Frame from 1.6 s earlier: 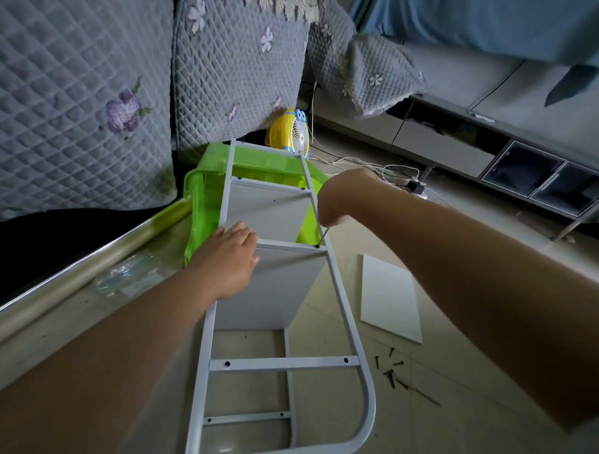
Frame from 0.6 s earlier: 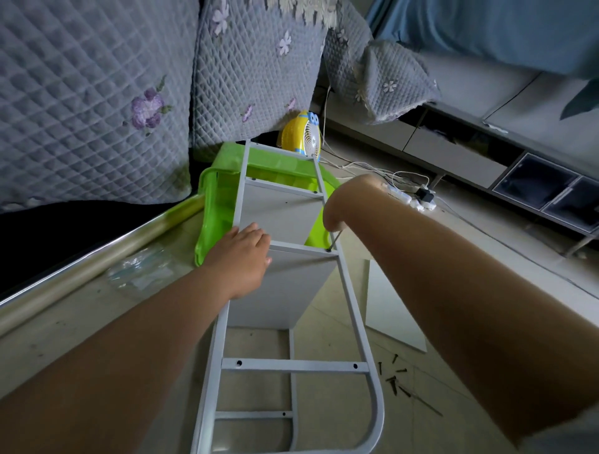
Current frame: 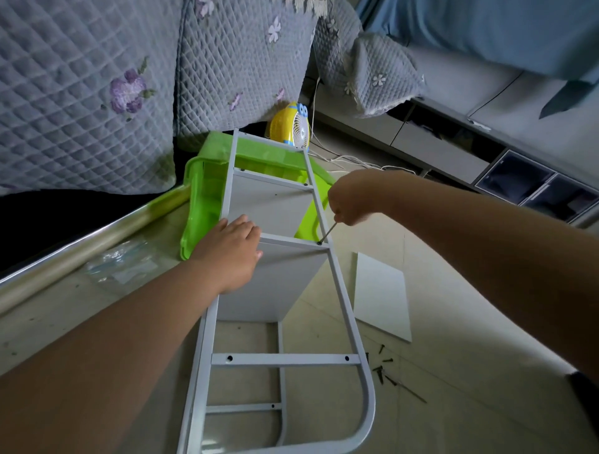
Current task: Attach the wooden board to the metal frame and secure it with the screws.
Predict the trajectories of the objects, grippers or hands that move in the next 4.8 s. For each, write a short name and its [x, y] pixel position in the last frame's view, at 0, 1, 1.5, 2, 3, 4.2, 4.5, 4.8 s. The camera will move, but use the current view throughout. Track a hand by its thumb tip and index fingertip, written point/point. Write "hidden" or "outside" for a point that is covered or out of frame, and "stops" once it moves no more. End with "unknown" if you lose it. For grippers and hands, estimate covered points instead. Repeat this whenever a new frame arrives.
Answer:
white metal rack frame with boards: [276, 276] [276, 276] [276, 276] [276, 276] [276, 276] [284, 267] [294, 267] [296, 267]
clear-handled screwdriver: [334, 225] [378, 319] [367, 399] [370, 405] stops
black screw: [368, 357] [368, 357] [368, 357] [373, 357] [363, 272] [311, 223] [305, 229] [284, 228]
left hand: [260, 244]/[259, 221] [357, 239]/[341, 216] [347, 248]/[335, 226] [346, 250]/[337, 228] [341, 237]/[333, 215] [252, 228]/[255, 227] [268, 241]/[259, 226] [261, 240]/[253, 204]
right hand: [336, 211]/[342, 209] [387, 320]/[386, 319] [376, 404]/[372, 398] [380, 356]/[379, 357] [372, 265]/[365, 265] [324, 226]/[317, 220] [315, 225]/[309, 226] [293, 221]/[282, 219]

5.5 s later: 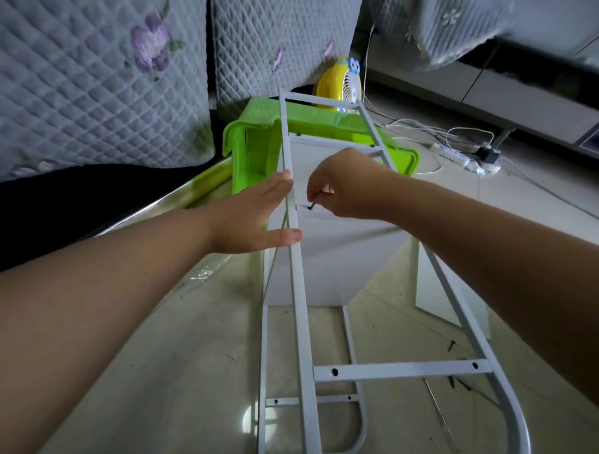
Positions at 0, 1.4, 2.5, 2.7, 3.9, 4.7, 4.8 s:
white metal rack frame with boards: [356, 245] [356, 245] [345, 244] [342, 245] [362, 255] stops
clear-handled screwdriver: [439, 412] [439, 412] [439, 412] [441, 409] [397, 155] [353, 159] [352, 157]
left hand: [302, 238]/[295, 176] [302, 242]/[293, 175] [461, 257]/[442, 211] [442, 251]/[436, 213] [308, 198]/[290, 188] [303, 225]/[290, 200] [300, 225]/[285, 208]
right hand: [315, 188]/[299, 192] [302, 185]/[317, 196] [462, 381]/[467, 394] [442, 429]/[446, 418] [423, 115]/[416, 126] [370, 114]/[375, 130] [369, 112]/[371, 127]

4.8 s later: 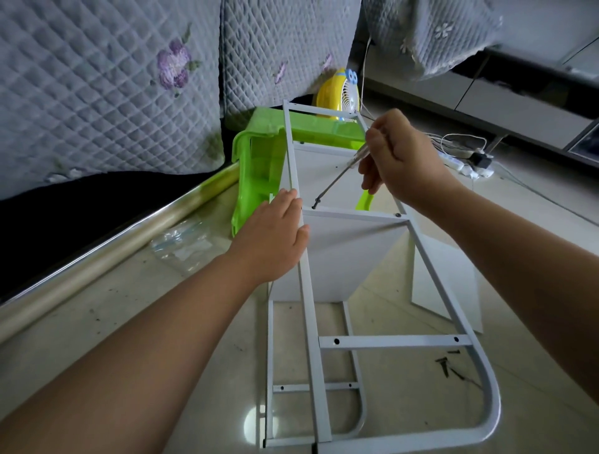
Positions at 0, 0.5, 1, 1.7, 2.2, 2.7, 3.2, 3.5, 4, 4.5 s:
clear-handled screwdriver: [351, 166] [353, 163] [351, 166] [338, 160] [331, 156] [332, 156] [340, 153] [339, 154] [335, 162] [340, 165]
left hand: [306, 224]/[292, 210] [298, 229]/[284, 220] [305, 224]/[294, 187] [308, 226]/[300, 189] [308, 226]/[298, 190] [312, 230]/[300, 181] stops
right hand: [365, 128]/[366, 140] [361, 130]/[370, 143] [361, 136]/[363, 150] [345, 132]/[338, 139] [327, 124]/[326, 130] [316, 116]/[332, 124] [350, 130]/[350, 128] [344, 129]/[349, 129] [340, 134]/[344, 138] [345, 119]/[373, 137]

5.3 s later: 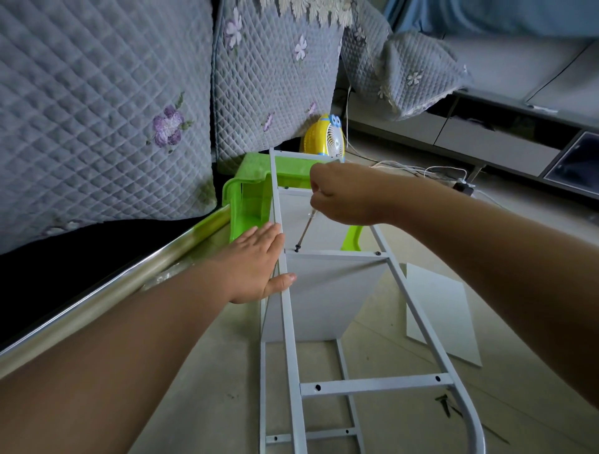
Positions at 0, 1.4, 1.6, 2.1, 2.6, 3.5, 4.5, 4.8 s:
right hand: [308, 189]/[315, 193] [314, 195]/[319, 195] [329, 194]/[319, 189] [305, 196]/[318, 197] [297, 196]/[305, 189] [297, 178]/[317, 192] [310, 197]/[317, 195] [316, 200]/[324, 189]

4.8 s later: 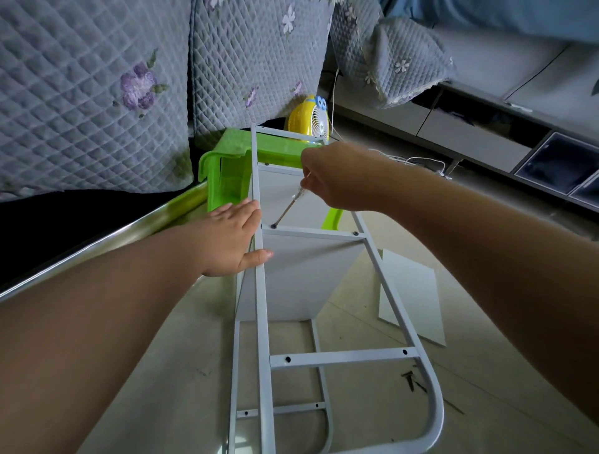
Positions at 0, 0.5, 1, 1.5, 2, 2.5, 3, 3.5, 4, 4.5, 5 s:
clear-handled screwdriver: [297, 195] [286, 188] [269, 175] [277, 168] [291, 173] [268, 166] [279, 180] [283, 173] [290, 180] [284, 170] [282, 178]
left hand: [267, 249]/[260, 204] [266, 252]/[258, 206] [266, 253]/[260, 205] [268, 255]/[261, 205] [274, 256]/[259, 207] [280, 255]/[264, 207] [268, 256]/[263, 205] [264, 260]/[259, 209] stops
right hand: [297, 176]/[307, 166] [283, 163]/[292, 158] [269, 160]/[281, 161] [297, 178]/[302, 170] [306, 172]/[320, 188] [275, 169]/[278, 166] [284, 170]/[299, 174] [288, 167]/[306, 181] [297, 176]/[298, 171] [294, 162]/[309, 179] [279, 175]/[289, 172]

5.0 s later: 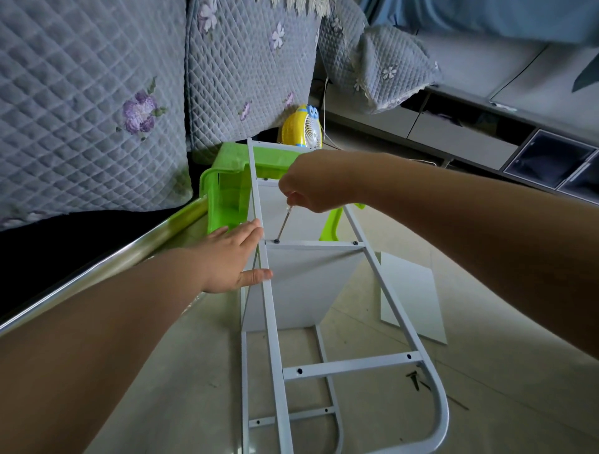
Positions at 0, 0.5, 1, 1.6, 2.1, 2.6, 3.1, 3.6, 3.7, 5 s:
white metal rack frame with boards: [320, 281] [320, 281] [320, 281] [319, 283] [309, 275] [315, 277] [308, 278] [320, 277] [318, 276] [319, 292]
clear-handled screwdriver: [290, 208] [296, 205] [291, 210] [315, 207] [421, 238] [411, 371] [416, 401] [432, 409] stops
left hand: [269, 273]/[262, 224] [271, 277]/[261, 226] [270, 273]/[261, 223] [288, 286]/[263, 227] [364, 250]/[348, 217] [396, 270]/[367, 230] [378, 268]/[366, 232] [339, 268]/[333, 228] [317, 269]/[309, 228] [307, 264]/[293, 251]
right hand: [280, 193]/[289, 189] [300, 186]/[317, 208] [289, 184]/[298, 194] [318, 195]/[321, 215] [410, 245]/[402, 249] [409, 385]/[408, 395] [418, 421]/[414, 415] [391, 259]/[379, 272] [381, 258]/[375, 277] [379, 283]/[373, 286]

